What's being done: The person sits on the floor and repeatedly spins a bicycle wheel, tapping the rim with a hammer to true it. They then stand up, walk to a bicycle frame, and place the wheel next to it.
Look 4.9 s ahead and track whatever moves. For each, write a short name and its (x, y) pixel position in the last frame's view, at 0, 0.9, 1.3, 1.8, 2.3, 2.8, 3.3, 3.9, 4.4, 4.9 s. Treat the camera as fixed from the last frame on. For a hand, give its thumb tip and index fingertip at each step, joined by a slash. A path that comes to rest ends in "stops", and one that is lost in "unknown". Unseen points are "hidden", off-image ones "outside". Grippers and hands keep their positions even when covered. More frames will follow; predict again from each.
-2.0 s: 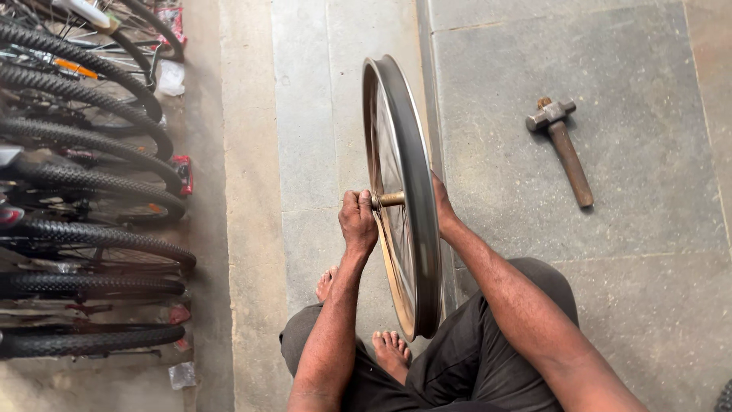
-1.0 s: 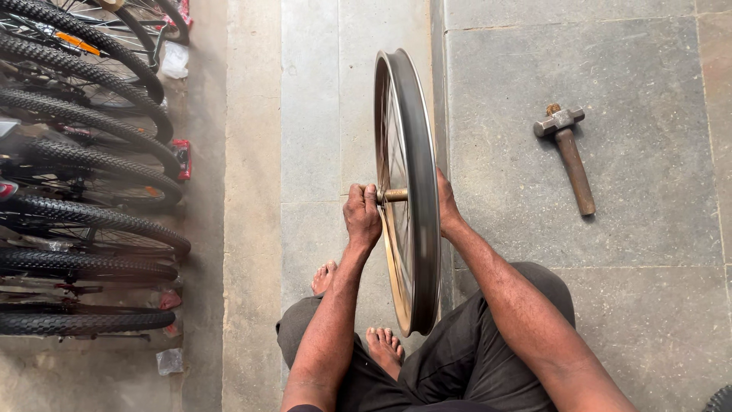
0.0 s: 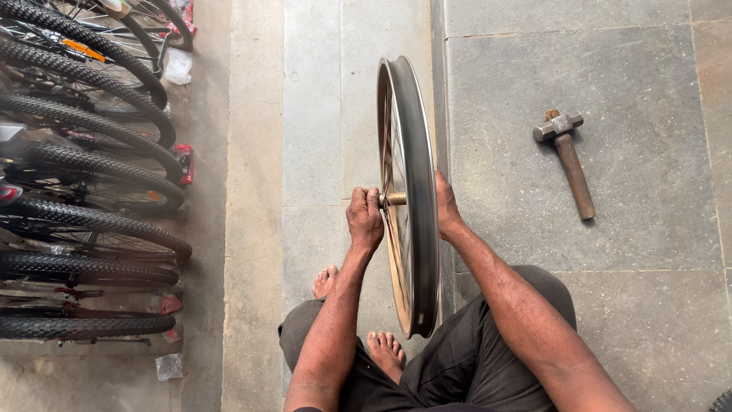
tireless spoked bicycle wheel: (407, 197) (407, 198) (408, 186) (394, 194) (375, 186) (323, 268) outside outside outside outside
hammer with wooden handle: (567, 160) (567, 160) (567, 160) (567, 160) (561, 144) (539, 207) (516, 225) (488, 239) (455, 242) (387, 299)
left hand: (372, 189)/(373, 202) (373, 190)/(375, 201) (367, 238)/(367, 202) (381, 234)/(358, 196) (369, 238)/(346, 206) (281, 296)/(259, 286) outside outside outside outside
right hand: (421, 184)/(420, 186) (431, 178)/(422, 186) (422, 178)/(416, 175) (528, 150)/(534, 139) (558, 160)/(585, 141) (532, 221)/(552, 199) (504, 228)/(524, 208) (498, 260)/(499, 248) (447, 241)/(454, 233) (414, 307)/(407, 282)

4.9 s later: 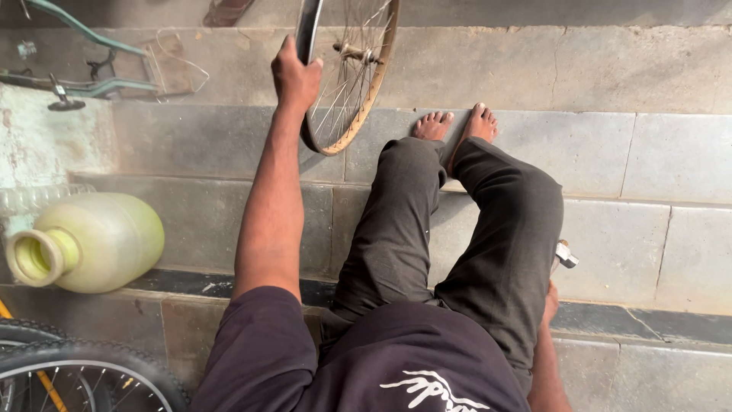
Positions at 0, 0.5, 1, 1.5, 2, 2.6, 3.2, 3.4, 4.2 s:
tireless spoked bicycle wheel: (350, 55) (355, 68) (344, 75) (345, 90) (350, 81) (359, 62) outside outside outside
hammer with wooden handle: (560, 263) (564, 273) (563, 277) hidden hidden (560, 275) (555, 274) (550, 274) (536, 59)
left hand: (315, 61)/(302, 50) (343, 99)/(325, 94) (350, 113)/(325, 103) (341, 127)/(318, 118) (338, 125)/(321, 114) (352, 95)/(331, 85) outside outside outside
right hand: (532, 279)/(552, 272) (549, 298)/(564, 281) (546, 293)/(565, 278) (549, 289)/(561, 284) (545, 293)/(555, 294) (532, 295)/(557, 284) (533, 300)/(551, 290) (533, 281)/(546, 283) (511, 70)/(507, 90)

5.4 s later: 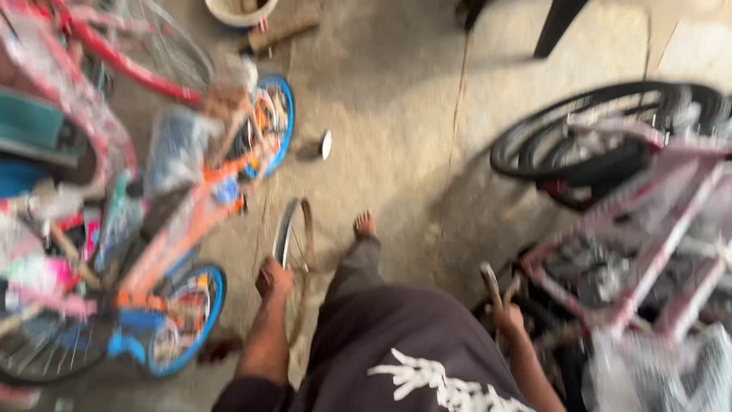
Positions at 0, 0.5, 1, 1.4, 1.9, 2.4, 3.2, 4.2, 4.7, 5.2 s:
tireless spoked bicycle wheel: (294, 265) (312, 175) (305, 110) (311, 60) outside outside outside outside outside outside
hammer with wooden handle: (493, 290) (482, 182) (472, 79) (463, 23) outside outside outside outside stops
left hand: (289, 264)/(275, 260) (303, 179)/(290, 176) (300, 109)/(284, 110) (304, 51)/(289, 54) outside outside outside outside outside outside
right hand: (482, 302)/(496, 311) (461, 225)/(473, 237) (468, 89)/(484, 98) (457, 35)/(469, 45) outside outside outside (346, 6)/(347, 2) outside outside

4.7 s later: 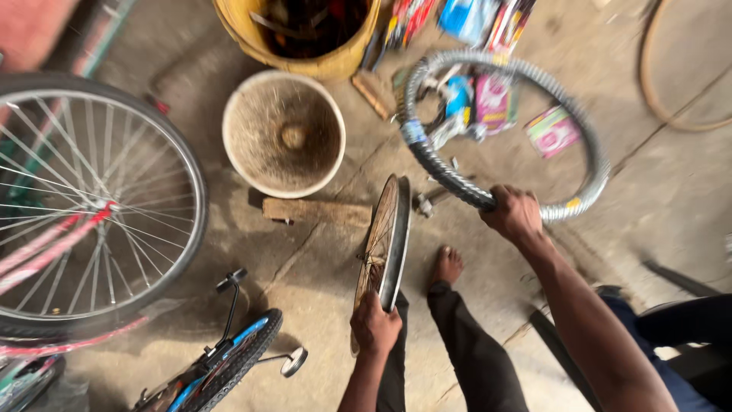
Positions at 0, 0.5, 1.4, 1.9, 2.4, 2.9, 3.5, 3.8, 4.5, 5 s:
tireless spoked bicycle wheel: (383, 257) (356, 287) (363, 358) (380, 312) (361, 298) (393, 289) (500, 202) (534, 132) outside outside
plastic-wrapped bicycle tire: (503, 135) (574, 282) (660, 342) (649, 371) (651, 356) (727, 276) outside outside outside outside
left hand: (392, 308)/(377, 297) (346, 338)/(332, 328) (363, 375)/(327, 363) (391, 324)/(350, 308) (379, 316)/(348, 300) (400, 305)/(366, 295) (494, 226)/(453, 229) (534, 151)/(494, 160) outside outside
right hand: (486, 206)/(493, 195) (581, 304)/(607, 289) (635, 348)/(654, 328) (617, 357)/(638, 338) (618, 364)/(640, 350) (680, 299)/(704, 274) outside outside outside outside

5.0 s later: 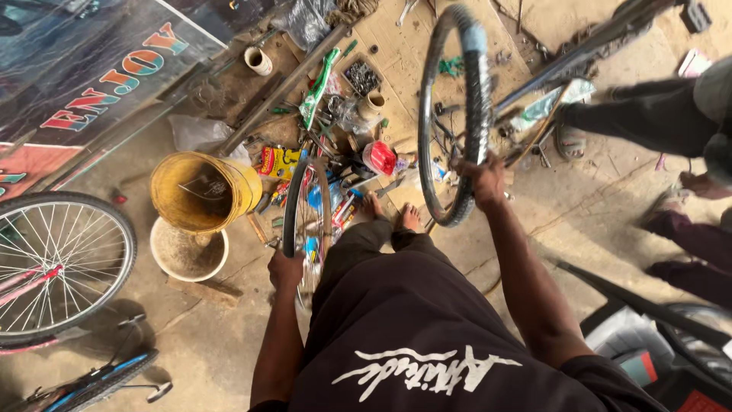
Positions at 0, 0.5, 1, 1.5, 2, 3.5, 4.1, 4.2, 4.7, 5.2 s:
tireless spoked bicycle wheel: (308, 229) (293, 250) (278, 184) (289, 47) outside outside outside outside outside outside
plastic-wrapped bicycle tire: (454, 117) (509, 61) (528, 20) outside outside outside outside outside outside outside
blue bicycle frame with rear wheel: (606, 44) (606, 44) (606, 44) (606, 44) (606, 44) (606, 44) (606, 44) (606, 44) (606, 44) (550, 65)
left hand: (304, 251)/(286, 254) (290, 248)/(275, 254) (272, 194)/(261, 199) (271, 48)/(253, 50) outside outside outside outside outside outside
right hand: (458, 165)/(466, 157) (494, 79)/(501, 80) (506, 27)/(516, 31) outside outside outside outside outside outside (439, 139)/(433, 148)

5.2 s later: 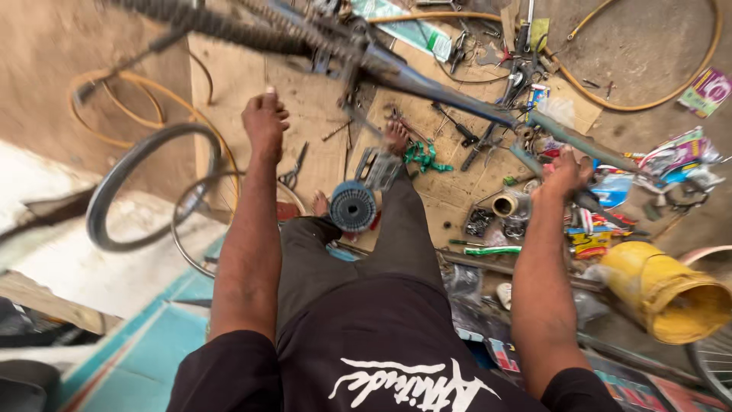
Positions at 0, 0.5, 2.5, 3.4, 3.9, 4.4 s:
blue bicycle frame with rear wheel: (383, 66) (370, 59) outside outside stops
left hand: (271, 89)/(276, 97) (184, 26)/(182, 42) (289, 103)/(292, 107) (334, 165)/(329, 154) (291, 229)/(256, 224) (273, 248)/(255, 235)
right hand: (565, 149)/(576, 146) (591, 145)/(576, 147) (577, 66)/(602, 62) (423, 229)/(426, 224) (368, 232)/(371, 225) (362, 250)/(364, 246)

